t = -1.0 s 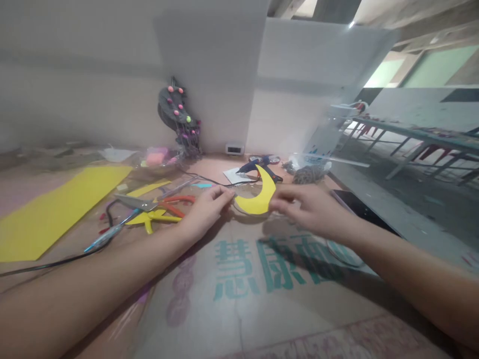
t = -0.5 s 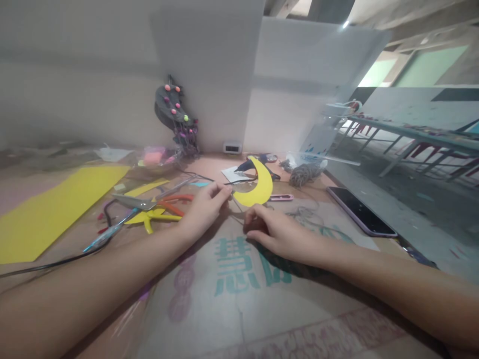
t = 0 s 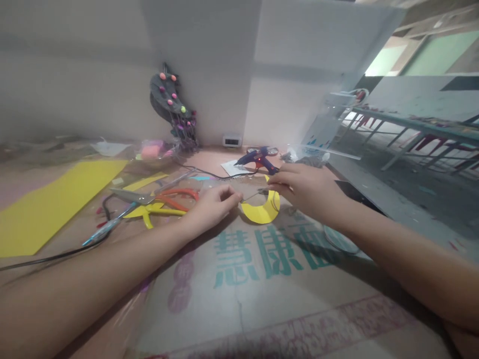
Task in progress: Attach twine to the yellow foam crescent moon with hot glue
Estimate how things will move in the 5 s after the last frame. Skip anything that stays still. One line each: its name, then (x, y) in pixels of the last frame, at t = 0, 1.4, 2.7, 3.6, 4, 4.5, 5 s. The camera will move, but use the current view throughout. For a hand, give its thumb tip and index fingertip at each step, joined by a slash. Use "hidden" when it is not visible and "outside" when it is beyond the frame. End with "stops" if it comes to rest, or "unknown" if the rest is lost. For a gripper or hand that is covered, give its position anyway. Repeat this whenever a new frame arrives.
yellow foam crescent moon: (263, 213) (289, 221) (290, 227) (252, 251) (251, 248) stops
short piece of twine: (253, 195) (250, 204) (253, 203) (251, 209) (256, 207) stops
left hand: (243, 194)/(236, 205) (248, 200)/(243, 208) (249, 202)/(248, 207) (248, 199)/(243, 211) stops
right hand: (274, 183)/(270, 186) (252, 209)/(249, 201) (252, 210)/(246, 202) (254, 212)/(245, 199) (263, 190)/(260, 192) (286, 169)/(278, 165) (256, 167)/(259, 162)

